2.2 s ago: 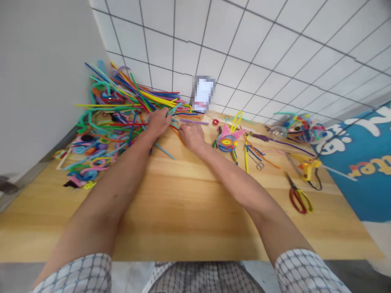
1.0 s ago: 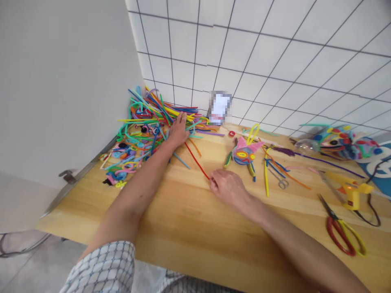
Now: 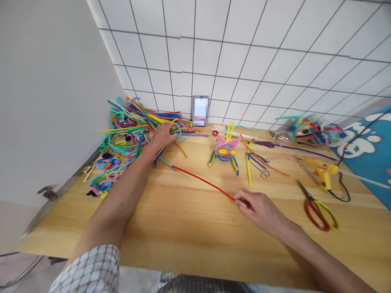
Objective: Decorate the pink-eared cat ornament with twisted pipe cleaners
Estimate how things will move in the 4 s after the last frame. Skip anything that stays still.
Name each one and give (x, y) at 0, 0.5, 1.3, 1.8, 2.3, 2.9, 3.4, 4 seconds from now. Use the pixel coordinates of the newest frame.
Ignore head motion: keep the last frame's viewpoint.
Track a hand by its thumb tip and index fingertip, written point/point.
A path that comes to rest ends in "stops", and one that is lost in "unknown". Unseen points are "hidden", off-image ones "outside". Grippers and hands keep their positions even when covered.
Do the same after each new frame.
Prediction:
long red pipe cleaner: (203, 180) (246, 195) (240, 213) (265, 190) (274, 188) (179, 158) stops
left hand: (176, 132)/(175, 124) (256, 200)/(244, 194) (254, 201)/(254, 208) (252, 209)/(252, 215) (225, 197)/(214, 203) unknown
right hand: (240, 201)/(239, 207) (248, 196)/(248, 197) (252, 181)/(251, 184) (279, 163)/(275, 170) (275, 163)/(279, 160) (178, 165)/(176, 157) (182, 179)/(177, 175) (183, 180)/(178, 176)

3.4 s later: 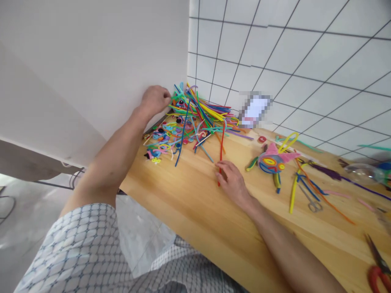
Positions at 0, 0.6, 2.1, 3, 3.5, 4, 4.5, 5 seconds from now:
short yellow pipe cleaner: hidden hidden hidden (180, 125) (181, 123) (223, 155) (268, 210) (265, 210)
short orange pipe cleaner: hidden hidden hidden hidden (184, 113) (218, 136) (281, 192) (273, 189)
pale green pipe cleaner: hidden hidden hidden hidden hidden (228, 149) (262, 194) (255, 197)
blue pipe cleaner loop: hidden hidden hidden hidden hidden (230, 140) (264, 188) (253, 179)
pink and black pipe cleaner piece: hidden hidden hidden (186, 123) (193, 120) (237, 141) (272, 185) (258, 190)
left hand: (168, 99)/(169, 98) (185, 107)/(186, 108) (173, 125)/(173, 125) (184, 124)/(183, 123) (185, 118)/(181, 118) (227, 149)/(223, 152) (263, 207)/(252, 208) (261, 190)/(250, 184)
right hand: (217, 172)/(214, 167) (218, 173)/(214, 168) (216, 173)/(211, 171) (216, 172)/(212, 171) (216, 172)/(212, 171) (236, 156)/(233, 152) (263, 187)/(254, 193) (262, 190)/(249, 199)

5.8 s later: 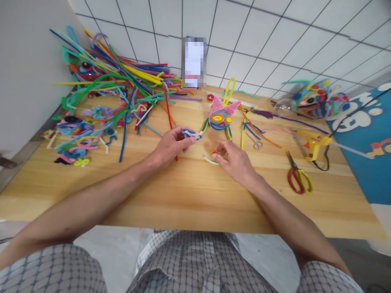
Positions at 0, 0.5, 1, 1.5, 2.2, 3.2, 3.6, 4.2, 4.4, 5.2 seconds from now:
short orange pipe cleaner: (213, 152) hidden hidden hidden hidden (211, 153) (211, 147) (212, 138) (212, 140) (235, 135)
pale green pipe cleaner: (211, 161) (211, 161) (211, 161) (211, 161) (211, 161) (211, 161) (217, 161) (213, 155) (213, 156) (217, 153)
blue pipe cleaner loop: (192, 134) (201, 146) (205, 151) (201, 155) (205, 158) (203, 162) stops
pink and black pipe cleaner piece: (190, 138) (203, 150) (204, 153) (201, 152) (204, 156) hidden hidden hidden hidden hidden
left hand: (198, 139)/(193, 135) (207, 157)/(206, 149) (206, 152)/(203, 155) (203, 154)/(199, 159) (203, 159)/(201, 162) (151, 101)/(145, 94) (214, 161)/(216, 156) (216, 149)/(209, 148) (215, 151)/(210, 151) (210, 157)/(206, 161)
right hand: (212, 154)/(213, 147) (207, 148)/(211, 160) (207, 150)/(209, 160) (206, 157)/(208, 158) (208, 154)/(211, 163) (220, 148)/(219, 150) (222, 156)/(222, 158) (216, 153)/(215, 154) (213, 155)/(217, 160) (219, 145)/(223, 152)

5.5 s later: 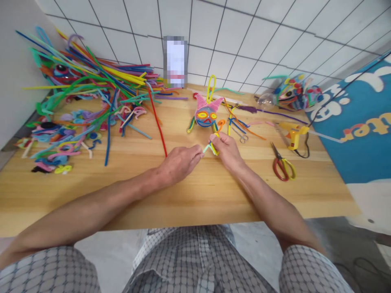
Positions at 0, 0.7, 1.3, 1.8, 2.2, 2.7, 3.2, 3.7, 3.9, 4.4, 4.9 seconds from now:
short yellow pipe cleaner: (214, 147) (225, 140) (205, 148) (203, 141) (203, 152) (208, 149) (221, 140) (203, 151) (194, 157) (196, 149) (189, 155)
short orange pipe cleaner: (221, 125) (241, 120) (216, 129) (208, 123) (208, 132) (227, 133) (241, 123) (219, 139) (210, 152) (189, 132) (169, 135)
pale green pipe cleaner: (206, 148) (181, 172) stops
left hand: (200, 155)/(198, 159) (200, 161)/(193, 163) (205, 152)/(198, 155) (203, 153)/(196, 154) (205, 154)/(199, 158) (204, 145)/(196, 153) (117, 69)/(113, 86) (201, 141)/(197, 143) (207, 156)/(203, 148) (194, 134)/(189, 143) (174, 132)/(166, 133)
right hand: (208, 134)/(211, 145) (226, 124)/(222, 133) (205, 141)/(203, 146) (204, 148)/(207, 158) (204, 153)/(203, 159) (214, 135)/(214, 151) (228, 126)/(228, 141) (207, 141)/(208, 155) (195, 155)/(202, 159) (193, 155)/(198, 169) (196, 155)/(194, 166)

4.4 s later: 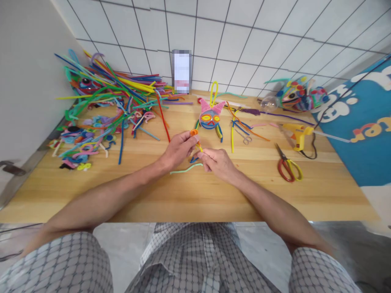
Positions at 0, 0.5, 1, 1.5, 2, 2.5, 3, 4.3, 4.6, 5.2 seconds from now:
short yellow pipe cleaner: (200, 148) (194, 153) (202, 148) (206, 163) stops
short orange pipe cleaner: (194, 133) (176, 136) (177, 136) (178, 136) (180, 135) (207, 144) (205, 146) (206, 151) (208, 145) (208, 146)
left hand: (198, 135)/(194, 143) (180, 134)/(173, 134) (193, 149)/(184, 155) (183, 138)/(177, 144) (178, 137)/(175, 140) (202, 148)/(194, 158) (199, 148)/(196, 155) (206, 157)/(197, 161) (204, 150)/(200, 157) (205, 152)/(198, 153)
right hand: (197, 154)/(203, 167) (200, 153)/(199, 164) (211, 149)/(212, 156) (222, 158)/(233, 165) (214, 149)/(213, 147) (203, 147)/(203, 145) (201, 149)/(206, 150) (209, 150)/(207, 152) (211, 146)/(206, 142) (209, 147)/(206, 153)

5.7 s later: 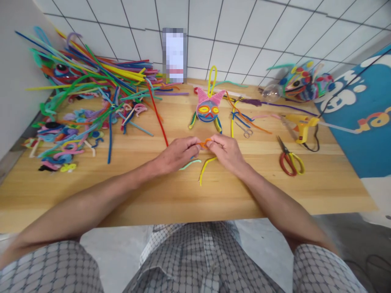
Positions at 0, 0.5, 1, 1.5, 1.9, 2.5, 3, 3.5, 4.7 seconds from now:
left hand: (200, 148)/(197, 156) (200, 141)/(198, 145) (201, 139)/(195, 146) (201, 146)/(197, 152) (198, 143)/(198, 143) (203, 139)/(197, 142) (205, 148)/(198, 150) (207, 149)/(199, 151) (198, 145)/(198, 145)
right hand: (207, 142)/(209, 151) (205, 144)/(209, 153) (206, 143)/(206, 134) (201, 150)/(200, 151) (209, 134)/(211, 139) (206, 142)/(205, 143) (210, 134)/(212, 141) (219, 127)/(218, 134) (203, 143)/(205, 147)

